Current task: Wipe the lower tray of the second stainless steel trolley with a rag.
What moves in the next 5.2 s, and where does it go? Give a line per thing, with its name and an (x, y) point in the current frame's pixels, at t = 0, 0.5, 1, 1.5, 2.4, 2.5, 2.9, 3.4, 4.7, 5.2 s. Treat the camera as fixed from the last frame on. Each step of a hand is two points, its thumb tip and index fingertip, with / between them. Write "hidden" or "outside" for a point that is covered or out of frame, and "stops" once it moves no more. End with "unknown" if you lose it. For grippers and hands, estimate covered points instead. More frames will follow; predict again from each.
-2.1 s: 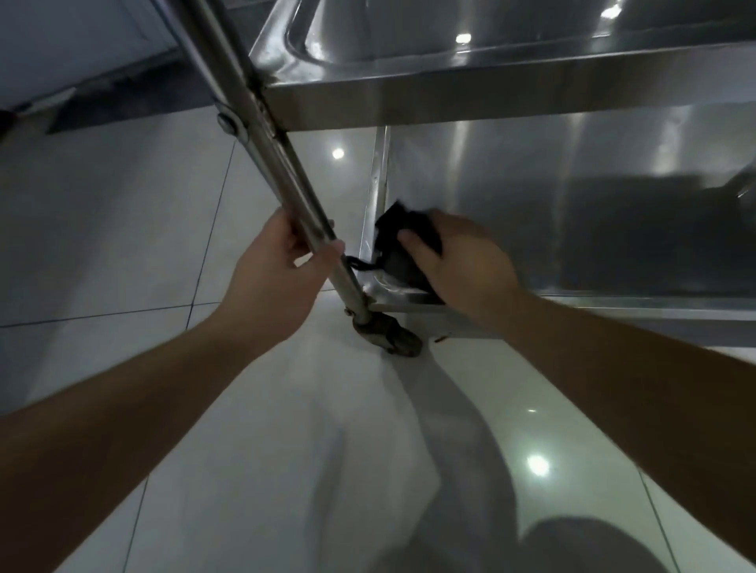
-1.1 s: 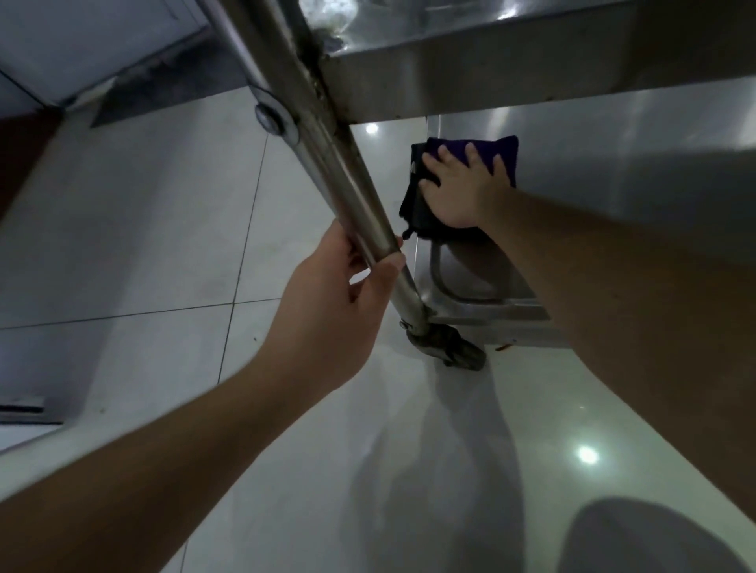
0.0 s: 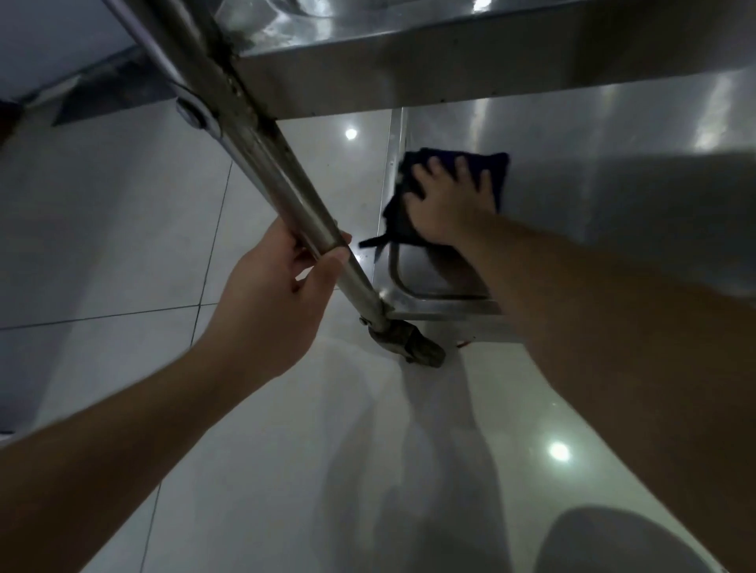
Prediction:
dark purple rag: (446, 196) (579, 215) (548, 253) (575, 266) (519, 213) (595, 194) (641, 229) (673, 283) outside outside
left hand: (336, 252)/(337, 231) (332, 252)/(336, 232) (330, 244)/(323, 222) (335, 247)/(329, 226) (333, 245)/(327, 226) (331, 247)/(329, 229) (332, 248)/(328, 234) (341, 245)/(313, 244) (688, 248)/(646, 217) (689, 277)/(644, 225)
right hand: (411, 191)/(419, 166) (544, 210)/(551, 180) (511, 256)/(517, 216) (540, 266)/(542, 227) (485, 215)/(486, 182) (559, 190)/(568, 160) (601, 224)/(602, 188) (646, 340)/(636, 261) outside outside

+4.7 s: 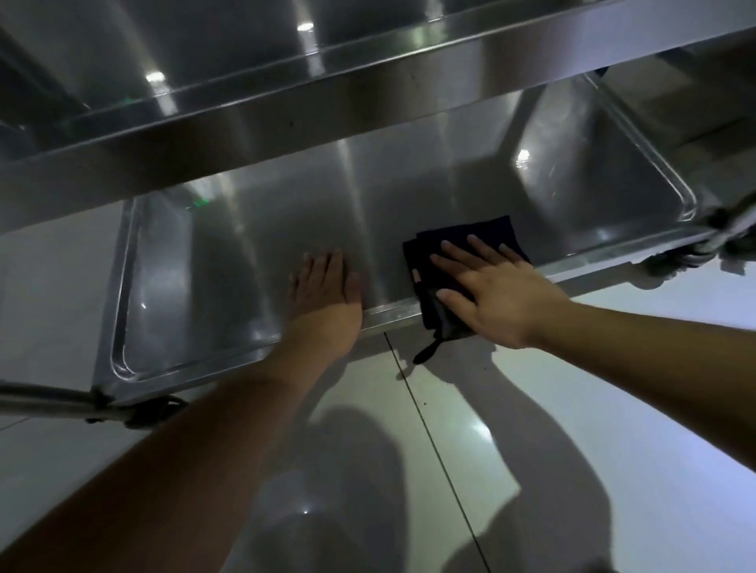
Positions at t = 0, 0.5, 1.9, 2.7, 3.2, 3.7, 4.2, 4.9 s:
dark purple rag: (461, 272) (574, 216) (367, 217) (555, 239) (652, 199) (481, 226) (564, 168) (564, 245)
left hand: (350, 271)/(333, 250) (356, 294)/(330, 257) (350, 310)/(327, 273) stops
right hand: (444, 287)/(434, 251) (536, 221)/(547, 189) (350, 227)/(342, 202) (538, 257)/(528, 224) (616, 202)/(632, 178) (466, 247)/(456, 211) (532, 168)/(542, 143) (556, 291)/(556, 246)

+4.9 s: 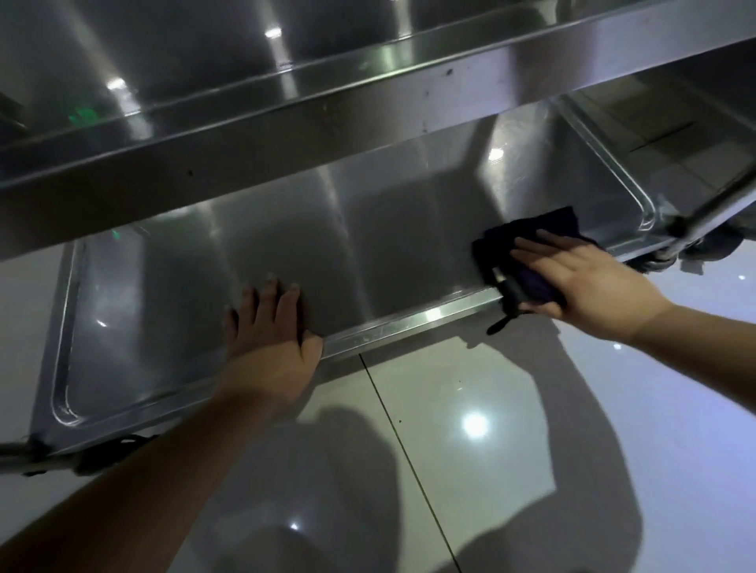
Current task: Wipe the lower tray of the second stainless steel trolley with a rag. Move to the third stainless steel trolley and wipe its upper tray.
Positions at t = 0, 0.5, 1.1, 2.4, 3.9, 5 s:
dark purple rag: (528, 258) (580, 249) (452, 401) hidden hidden outside
left hand: (309, 333)/(289, 295) (314, 332)/(291, 286) (264, 383)/(261, 347) unknown
right hand: (522, 305)/(521, 257) (588, 249)/(587, 236) (396, 394)/(427, 380) unknown

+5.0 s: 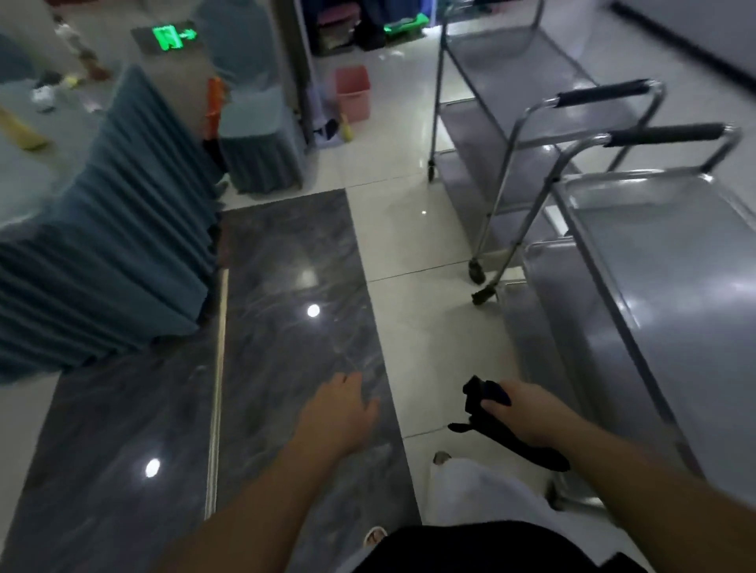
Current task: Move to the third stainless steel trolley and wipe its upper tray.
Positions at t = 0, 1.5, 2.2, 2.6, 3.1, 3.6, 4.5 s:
dark purple rag: (502, 423) (497, 272) (493, 298) (511, 290) (507, 292) (558, 341) (522, 321)
left hand: (376, 394)/(356, 376) (487, 225)/(491, 225) (489, 262)/(491, 259) (502, 268)/(509, 265) stops
right hand: (482, 401)/(494, 407) (508, 261)/(502, 265) (503, 287)/(498, 293) (513, 286)/(515, 290) (499, 285)/(510, 282) (557, 329)/(572, 338) (516, 312)/(531, 314)

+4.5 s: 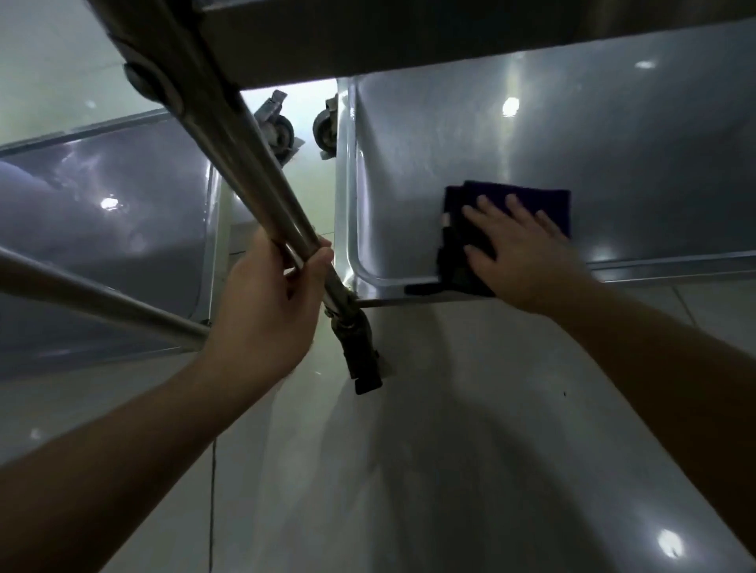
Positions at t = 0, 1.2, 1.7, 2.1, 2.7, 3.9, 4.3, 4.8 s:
dark purple rag: (502, 234) (637, 199) (558, 158) (625, 203) (616, 261) (741, 253) outside outside
left hand: (324, 252)/(313, 237) (331, 251)/(313, 237) (326, 250)/(317, 244) (324, 254)/(310, 243) (320, 257)/(307, 242) (626, 237)/(601, 199) (620, 235)/(600, 200) (623, 239)/(597, 207)
right hand: (471, 247)/(469, 205) (597, 185)/(613, 156) (523, 158)/(528, 129) (588, 201)/(593, 163) (600, 287)/(575, 238) (713, 275)/(688, 227) outside outside

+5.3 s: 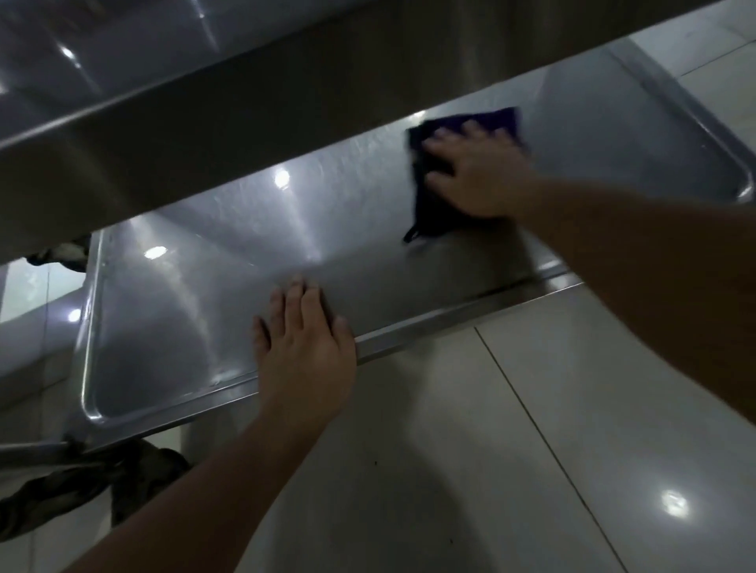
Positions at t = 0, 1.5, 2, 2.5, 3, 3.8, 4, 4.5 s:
dark purple rag: (461, 169) (631, 211) (618, 152) (634, 215) (572, 143) (585, 271) (521, 323) (441, 407)
left hand: (336, 316)/(307, 282) (337, 320)/(308, 290) (338, 318)/(309, 290) (339, 323)/(308, 294) (339, 321)/(308, 292) (337, 324)/(307, 291) (338, 319)/(309, 288) (276, 378)/(267, 333)
right hand: (428, 176)/(430, 139) (586, 219)/(597, 176) (576, 154)/(587, 116) (587, 223)/(606, 175) (533, 146)/(549, 109) (575, 290)/(575, 264) (498, 317)/(501, 304) (396, 346)/(404, 363)

